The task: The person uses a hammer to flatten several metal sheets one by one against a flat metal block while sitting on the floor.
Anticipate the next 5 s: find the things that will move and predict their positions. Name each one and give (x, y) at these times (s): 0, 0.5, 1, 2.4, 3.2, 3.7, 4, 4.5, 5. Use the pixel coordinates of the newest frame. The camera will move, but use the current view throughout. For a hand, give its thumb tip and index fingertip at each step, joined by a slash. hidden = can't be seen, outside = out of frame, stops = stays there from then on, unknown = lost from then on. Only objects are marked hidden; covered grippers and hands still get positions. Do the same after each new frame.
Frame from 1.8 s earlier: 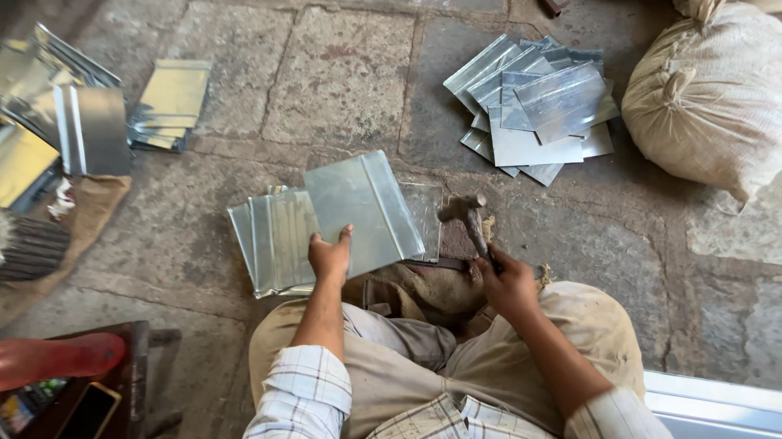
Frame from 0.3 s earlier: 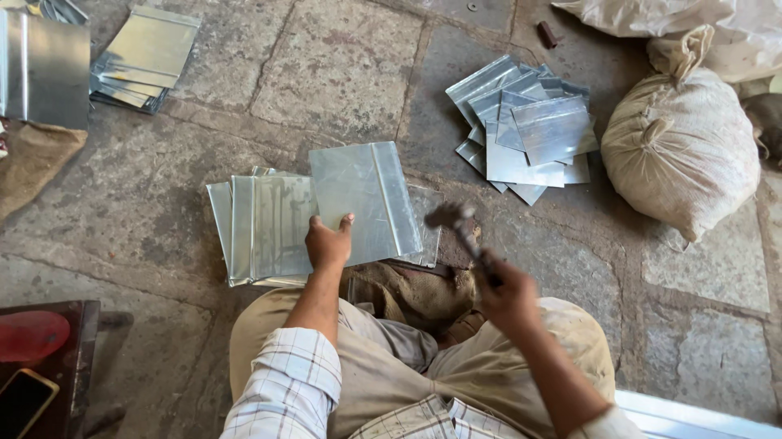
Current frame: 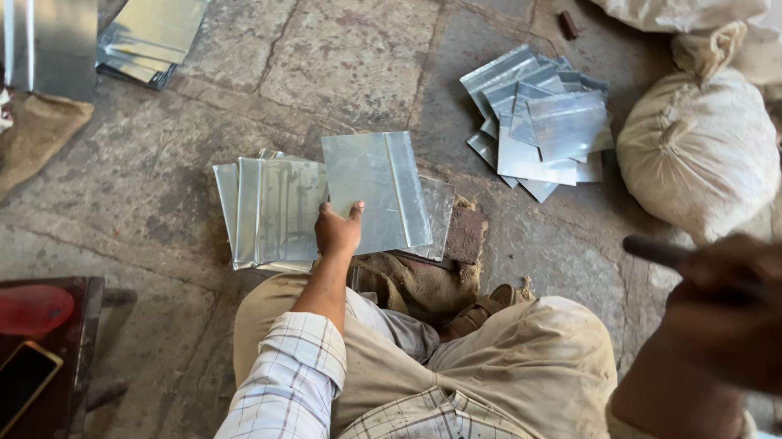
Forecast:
hammer: (739, 278) (455, 228) (441, 256) (446, 248) (445, 245) (583, 276) (459, 203) (438, 244) (727, 263)
silver metal sheet with ridged edge: (375, 193) (371, 191) (376, 191) (377, 192) (376, 189) (379, 191) (382, 191) (386, 198) (391, 201)
right hand: (689, 300)/(695, 289) (473, 273)/(481, 250) (463, 284)/(466, 279) (466, 275)/(464, 263) (464, 280)/(467, 261) (505, 264)/(511, 247) (479, 245)/(486, 235) (459, 270)/(463, 249) (622, 253)/(659, 233)

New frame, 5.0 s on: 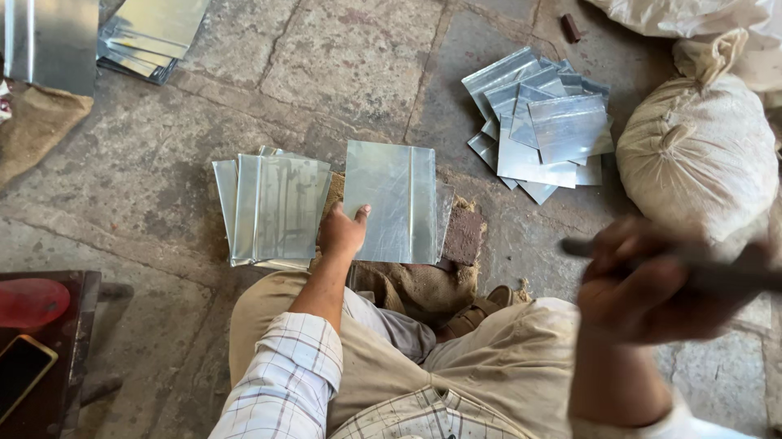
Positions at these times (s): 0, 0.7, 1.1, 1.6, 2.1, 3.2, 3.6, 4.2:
hammer: (721, 276) (712, 271) (470, 199) (463, 238) (727, 260) (491, 193) (657, 281) (760, 243)
silver metal sheet with ridged edge: (390, 201) (392, 205) (393, 207) (394, 211) (393, 218) (392, 228) (392, 235) (389, 238)
left hand: (369, 207)/(337, 203) (370, 208)/(338, 201) (370, 208)/(340, 203) (370, 212)/(342, 206) (370, 217)/(340, 210) (365, 223)/(338, 215) (364, 229)/(338, 216) (363, 232)/(339, 205)
right hand: (617, 262)/(655, 244) (603, 254)/(617, 237) (485, 243)/(497, 231) (471, 265)/(470, 244) (625, 251)/(627, 241) (498, 237)/(498, 235) (560, 269)/(568, 244) (672, 258)/(693, 228)

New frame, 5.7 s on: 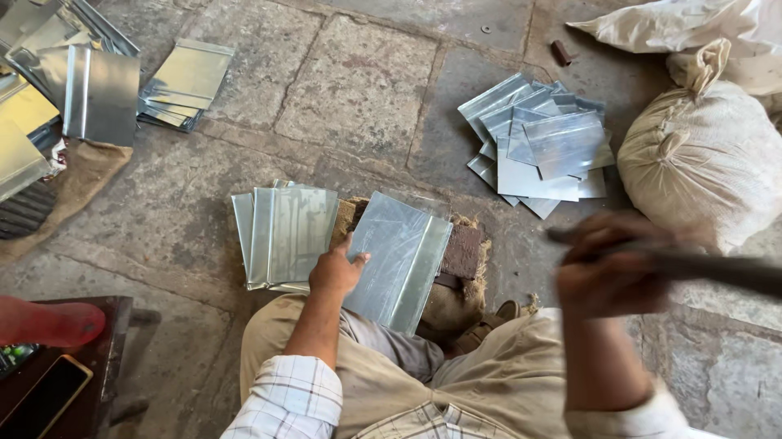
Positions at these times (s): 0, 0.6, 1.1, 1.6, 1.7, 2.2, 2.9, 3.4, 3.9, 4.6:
hammer: (709, 268) (694, 128) (480, 204) (496, 222) (451, 228) (596, 232) (451, 240) (526, 215) (485, 206) (479, 277)
silver metal sheet with ridged edge: (393, 261) (394, 262) (397, 261) (397, 262) (395, 262) (396, 263) (394, 261) (394, 261) (396, 258) (400, 232)
left hand: (368, 255)/(348, 232) (370, 255)/(349, 229) (370, 257)/(352, 233) (369, 256)/(351, 231) (369, 254)/(351, 230) (369, 255)/(351, 232) (368, 255)/(350, 232) (368, 254)/(349, 230) (370, 252)/(345, 229) (366, 223)/(359, 237)
right hand: (596, 249)/(608, 229) (627, 199)/(656, 177) (487, 248)/(492, 233) (486, 237)/(485, 231) (461, 264)/(460, 250) (521, 254)/(526, 239) (457, 271)/(458, 265) (503, 250)/(506, 255) (476, 252)/(483, 237) (476, 298)/(476, 302)

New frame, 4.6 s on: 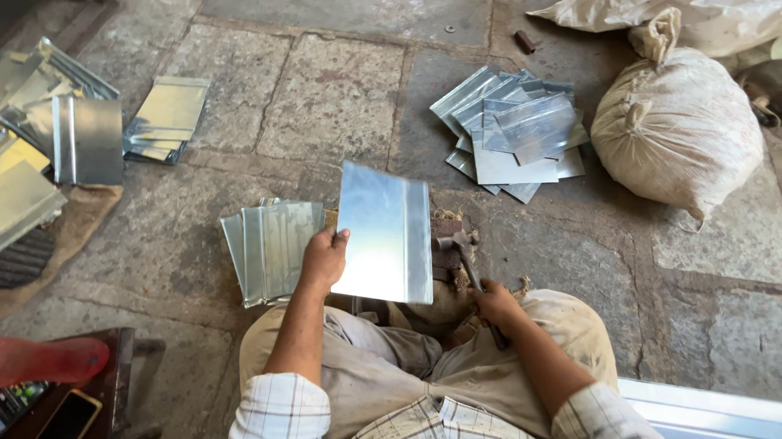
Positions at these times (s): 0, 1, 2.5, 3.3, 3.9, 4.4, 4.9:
hammer: (468, 268) (465, 260) (425, 263) (451, 219) (439, 234) (440, 258) (653, 258)
silver metal sheet with ridged edge: (384, 234) (368, 234) (363, 222) (365, 222) (369, 221) (374, 226) (377, 228)
left hand: (349, 229)/(345, 243) (338, 231)/(332, 239) (359, 231)/(327, 240) (358, 231)/(327, 240) (362, 231)/(334, 240) (364, 235)/(334, 240) (365, 238)/(333, 239)
right hand: (467, 289)/(468, 293) (465, 270)/(463, 263) (444, 287)/(447, 289) (473, 257)/(475, 246) (464, 272)/(466, 261) (446, 283)/(446, 276) (617, 278)/(621, 256)

